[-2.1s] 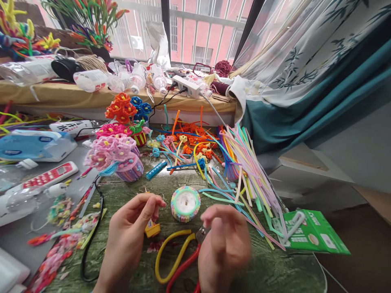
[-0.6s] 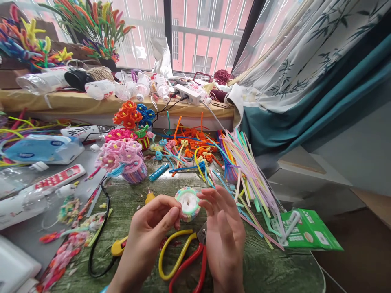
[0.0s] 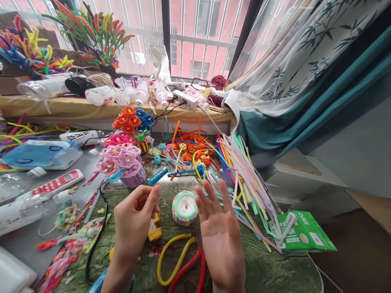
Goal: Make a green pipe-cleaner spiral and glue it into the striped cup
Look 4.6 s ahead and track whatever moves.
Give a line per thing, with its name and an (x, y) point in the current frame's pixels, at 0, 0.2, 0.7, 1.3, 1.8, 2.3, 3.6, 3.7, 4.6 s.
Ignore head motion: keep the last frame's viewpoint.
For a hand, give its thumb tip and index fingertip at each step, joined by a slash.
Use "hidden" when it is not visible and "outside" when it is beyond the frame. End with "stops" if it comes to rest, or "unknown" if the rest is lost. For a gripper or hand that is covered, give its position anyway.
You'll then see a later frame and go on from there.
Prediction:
pastel striped pipe-cleaner cup: (185, 208) (185, 208) (187, 207) (188, 207) (187, 205) (190, 201) stops
left hand: (161, 190)/(159, 199) (164, 191)/(162, 184) (165, 188)/(166, 183) (163, 197)/(160, 202) (163, 208)/(165, 207) (168, 198)/(167, 212) (166, 193)/(164, 199) (165, 192)/(167, 195) (177, 210)/(170, 183)
right hand: (234, 209)/(224, 183) (223, 203)/(226, 191) (181, 225)/(196, 187) (179, 223)/(195, 191) (180, 218)/(198, 190) (183, 216)/(198, 190) (182, 216)/(198, 188) (182, 216)/(198, 189) (190, 211)/(201, 190)

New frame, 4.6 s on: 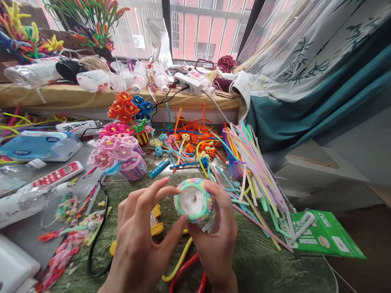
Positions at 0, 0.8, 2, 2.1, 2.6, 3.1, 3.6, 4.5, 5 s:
pastel striped pipe-cleaner cup: (194, 201) (191, 202) (191, 202) (190, 202) (190, 203) (192, 207) (192, 209) (190, 212) (190, 214)
left hand: (178, 210)/(169, 180) (179, 212)/(168, 173) (179, 209)/(174, 173) (177, 212)/(169, 173) (159, 202)/(160, 199) (177, 214)/(184, 192) (178, 216)/(190, 195) (175, 218)/(189, 198) (173, 220)/(190, 201)
right hand: (192, 209)/(206, 188) (193, 211)/(200, 192) (196, 212)/(197, 192) (195, 211)/(197, 190) (187, 219)/(200, 188) (193, 231)/(198, 189) (194, 233)/(196, 191) (192, 235)/(192, 193) (191, 236)/(191, 193)

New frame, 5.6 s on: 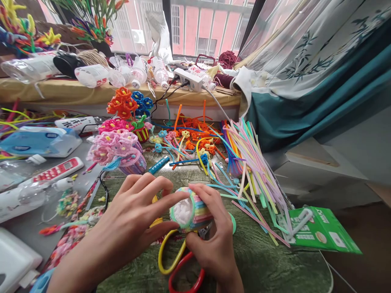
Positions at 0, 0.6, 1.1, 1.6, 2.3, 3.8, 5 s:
pastel striped pipe-cleaner cup: (189, 209) (190, 209) (192, 205) (192, 203) (194, 202) (190, 199) (192, 196)
left hand: (171, 213)/(189, 196) (173, 218)/(193, 197) (180, 210)/(177, 193) (184, 214)/(181, 192) (182, 213)/(188, 193) (166, 197)/(172, 206) (165, 202)/(170, 196)
right hand: (191, 231)/(191, 190) (193, 229)/(191, 189) (193, 226)/(199, 191) (190, 219)/(198, 190) (190, 214)/(199, 188) (190, 214)/(201, 182) (182, 205)/(181, 199)

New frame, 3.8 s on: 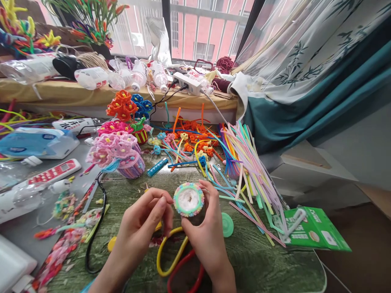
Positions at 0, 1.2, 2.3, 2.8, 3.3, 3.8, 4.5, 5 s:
left hand: (166, 198)/(172, 207) (165, 203)/(170, 197) (164, 209)/(176, 203) (157, 205)/(167, 195) (164, 196)/(174, 196) (173, 200)/(184, 198) (169, 197)/(175, 193) (178, 185)/(183, 185)
right hand: (189, 215)/(200, 183) (182, 206)/(181, 199) (180, 200)/(176, 207) (211, 201)/(205, 204) (252, 236)/(259, 217) (185, 197)/(180, 201) (217, 194)/(210, 208) (199, 206)/(207, 180)

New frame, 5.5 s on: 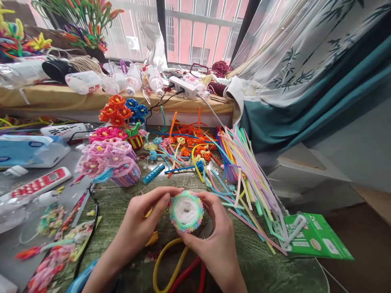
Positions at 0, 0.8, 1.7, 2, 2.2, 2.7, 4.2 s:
pastel striped pipe-cleaner cup: (187, 212) (187, 213) (185, 216) (188, 225) (186, 211) (189, 212) (191, 219)
left hand: (171, 196)/(182, 193) (169, 205)/(184, 203) (165, 196)/(176, 194) (178, 205)/(188, 197) (176, 199)/(184, 190) (175, 201)/(184, 190) (172, 209)/(182, 205)
right hand: (182, 228)/(194, 197) (186, 226)/(193, 200) (182, 235)/(191, 200) (188, 251)/(192, 200) (189, 234)/(198, 191) (201, 220)/(201, 190) (190, 215)/(197, 202)

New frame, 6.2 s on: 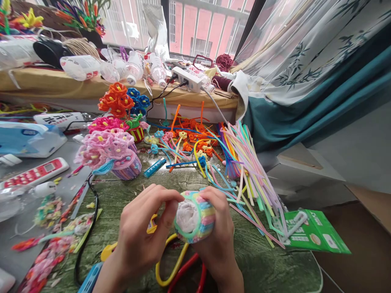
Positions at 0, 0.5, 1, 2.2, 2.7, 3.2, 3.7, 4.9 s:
left hand: (174, 204)/(180, 205) (178, 204)/(191, 203) (178, 205)/(190, 203) (175, 212)/(192, 208) (174, 213)/(194, 208) (173, 212)/(192, 209) (174, 212)/(193, 207) (174, 214)/(194, 212)

